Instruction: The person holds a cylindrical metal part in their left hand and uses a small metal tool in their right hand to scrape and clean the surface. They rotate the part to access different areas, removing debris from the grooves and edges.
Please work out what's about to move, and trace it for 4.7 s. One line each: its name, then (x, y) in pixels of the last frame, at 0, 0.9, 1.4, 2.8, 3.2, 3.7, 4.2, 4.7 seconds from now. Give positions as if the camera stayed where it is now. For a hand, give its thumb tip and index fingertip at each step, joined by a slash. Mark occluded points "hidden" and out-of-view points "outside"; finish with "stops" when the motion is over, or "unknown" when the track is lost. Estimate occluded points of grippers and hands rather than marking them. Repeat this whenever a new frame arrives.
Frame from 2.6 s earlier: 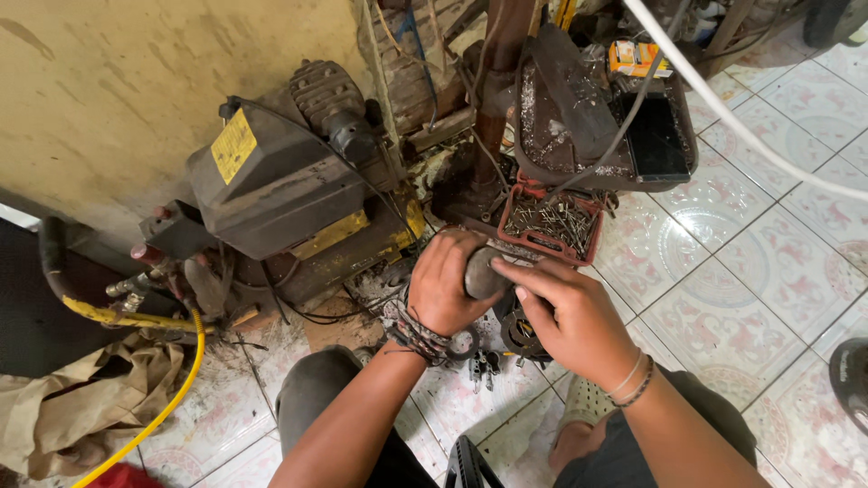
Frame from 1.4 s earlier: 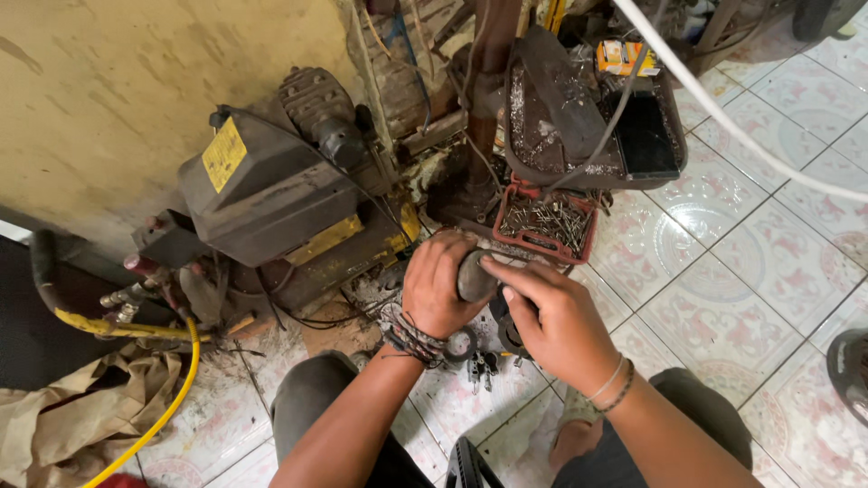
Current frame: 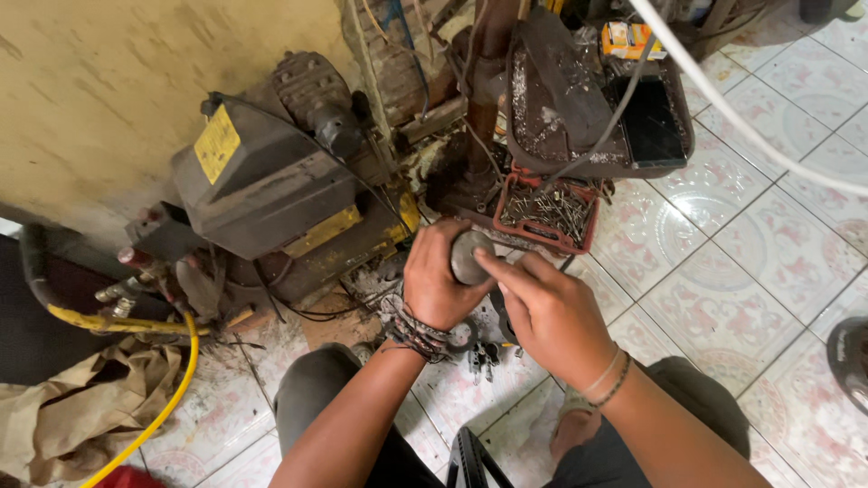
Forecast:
thin dark hacksaw blade: hidden hidden (617, 355) (660, 309) (655, 308) (627, 292) (623, 288) (632, 288)
left hand: (497, 261)/(469, 226) (497, 264)/(473, 225) (495, 263)/(472, 225) (488, 261)/(464, 218) (502, 267)/(471, 227) (492, 288)/(483, 238) (484, 292)/(478, 244) (482, 289)/(474, 239)
right hand: (510, 285)/(478, 260) (502, 286)/(471, 258) (497, 288)/(460, 259) (537, 259)/(497, 236) (526, 265)/(490, 244) (506, 278)/(463, 273) (508, 285)/(461, 285) (515, 283)/(470, 281)

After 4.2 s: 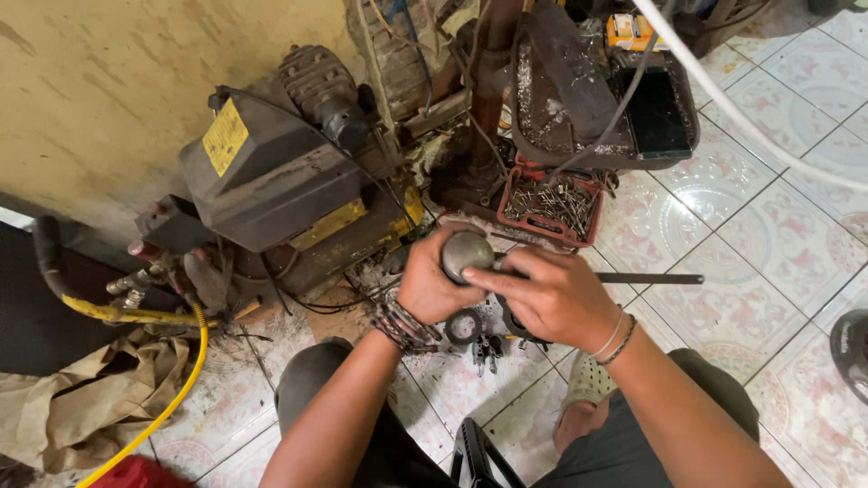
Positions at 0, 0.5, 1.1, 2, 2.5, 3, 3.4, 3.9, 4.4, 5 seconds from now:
cylindrical metal part: (467, 255) (459, 253) (466, 255) (462, 257) (467, 266) (474, 257) (464, 250) (474, 253) (476, 258) (494, 279)
thin dark hacksaw blade: (627, 278) (636, 278) (648, 282) (644, 276) (652, 278) (646, 286) (642, 287) (638, 297) (654, 296) (658, 291)
left hand: (489, 283)/(483, 236) (487, 281)/(479, 231) (496, 282)/(485, 232) (493, 285)/(487, 233) (495, 301)/(494, 249) (499, 284)/(486, 233) (490, 262)/(469, 220) (502, 265)/(476, 222) (501, 270)/(478, 229) (521, 291)/(502, 246)
right hand: (513, 276)/(466, 275) (520, 274)/(475, 272) (530, 272)/(487, 266) (531, 272)/(481, 270) (533, 283)/(487, 283) (520, 278)/(474, 275) (523, 271)/(479, 263) (514, 263)/(472, 249) (523, 260)/(490, 248) (517, 260)/(485, 252)

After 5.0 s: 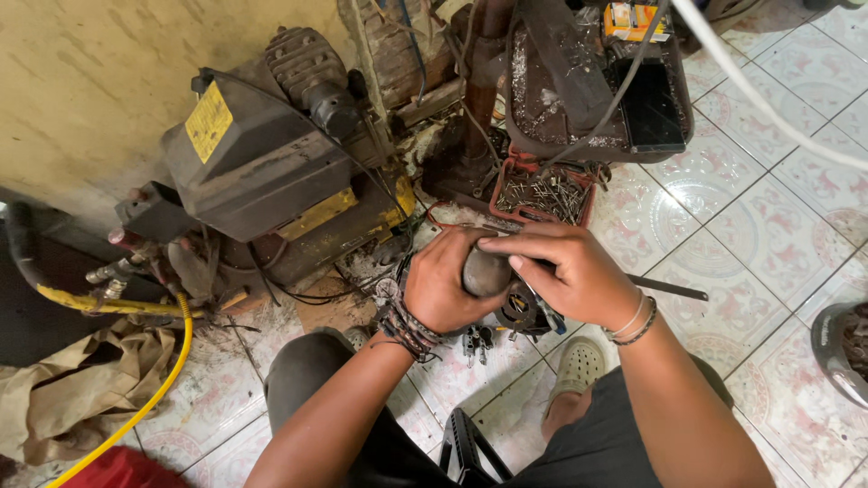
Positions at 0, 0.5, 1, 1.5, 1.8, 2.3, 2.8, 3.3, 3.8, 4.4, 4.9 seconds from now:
cylindrical metal part: (486, 271) (481, 268) (470, 257) (462, 245) (471, 250) (458, 243) (461, 245) (462, 240) (446, 222) (470, 251) (456, 235)
thin dark hacksaw blade: (651, 285) (669, 287) (671, 291) (660, 296) (663, 292) (645, 288) (649, 275) (647, 302) (671, 332) (646, 287) (647, 301)
left hand: (513, 283)/(495, 237) (511, 287)/(492, 234) (502, 279)/(482, 225) (502, 274)/(484, 225) (501, 279)/(494, 244) (497, 271)/(480, 234) (497, 272)/(478, 226) (494, 258)/(469, 215) (482, 238)/(443, 195) (493, 277)/(480, 226) (480, 253)/(454, 204)
right hand: (510, 253)/(477, 244) (523, 254)/(490, 242) (524, 251)/(493, 235) (511, 247)/(479, 233) (511, 258)/(480, 247) (506, 263)/(478, 255) (515, 259)/(485, 251) (502, 256)/(470, 245) (525, 236)/(498, 212) (513, 262)/(477, 252) (513, 263)/(475, 249)

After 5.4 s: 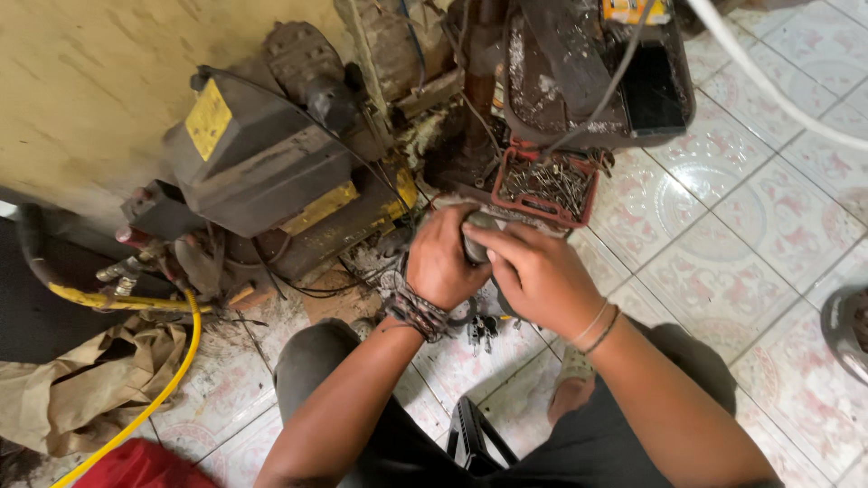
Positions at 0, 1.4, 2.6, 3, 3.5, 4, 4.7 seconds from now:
thin dark hacksaw blade: hidden (646, 284) (640, 300) (643, 299) (647, 310) (647, 295) (649, 317)
left hand: (497, 247)/(478, 206) (488, 265)/(480, 219) (490, 261)/(475, 216) (490, 260)/(475, 214) (490, 258)/(474, 213) (490, 260)/(477, 215) (502, 251)/(467, 204)
right hand: (497, 249)/(462, 229) (513, 239)/(481, 223) (498, 247)/(468, 228) (510, 238)/(479, 216) (497, 246)/(468, 224) (496, 248)/(464, 234) (512, 234)/(480, 206)

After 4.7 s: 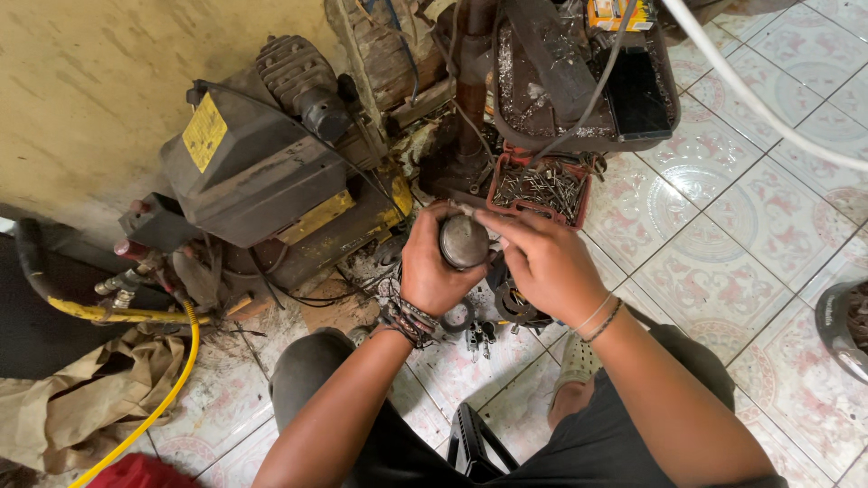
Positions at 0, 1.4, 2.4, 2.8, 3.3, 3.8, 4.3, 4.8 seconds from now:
thin dark hacksaw blade: (637, 316) (640, 317) (634, 303) (643, 314) (649, 313) (624, 296) (644, 311) (640, 307)
right hand: (502, 238)/(471, 211) (494, 255)/(460, 232) (490, 247)/(458, 227) (508, 234)/(478, 210) (492, 241)/(463, 223) (484, 254)/(452, 234) (504, 240)/(470, 220) (492, 250)/(465, 232)

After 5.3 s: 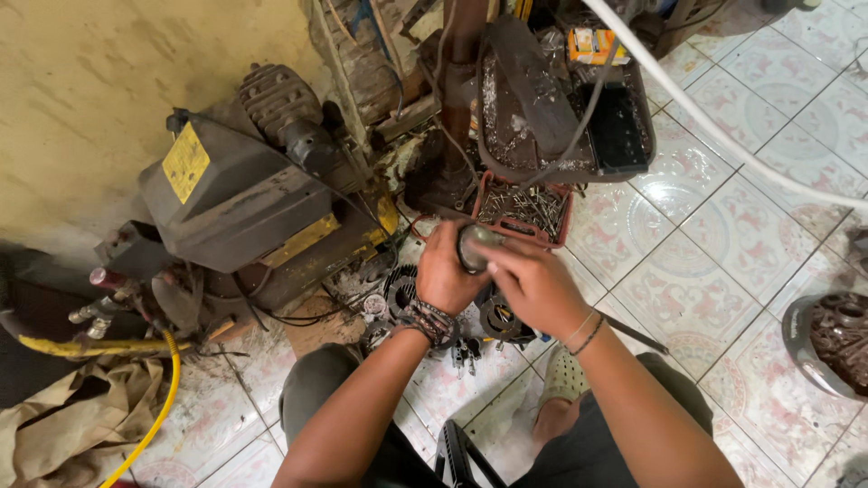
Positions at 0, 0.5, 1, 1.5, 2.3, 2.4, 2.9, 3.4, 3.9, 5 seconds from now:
cylindrical metal part: (475, 248) (468, 236) (450, 242) (440, 249) (424, 271) (425, 274) (420, 268) (419, 271) (418, 269) (412, 263)
thin dark hacksaw blade: (618, 327) (604, 293) (585, 291) (586, 306) (571, 323) (572, 323) (557, 311) (565, 315) (553, 308) (552, 303)
left hand: (492, 266)/(471, 226) (485, 252)/(464, 210) (463, 255)/(444, 219) (458, 267)/(435, 222) (444, 285)/(418, 246) (443, 289)/(418, 250) (442, 281)/(415, 242) (442, 286)/(413, 250) (441, 282)/(416, 245) (437, 275)/(409, 239)
right hand: (494, 264)/(466, 244) (487, 241)/(461, 222) (479, 230)/(451, 208) (474, 240)/(452, 223) (453, 267)/(428, 240) (453, 266)/(427, 245) (436, 279)/(410, 262) (439, 278)/(414, 265) (434, 281)/(403, 265) (438, 260)/(409, 244)

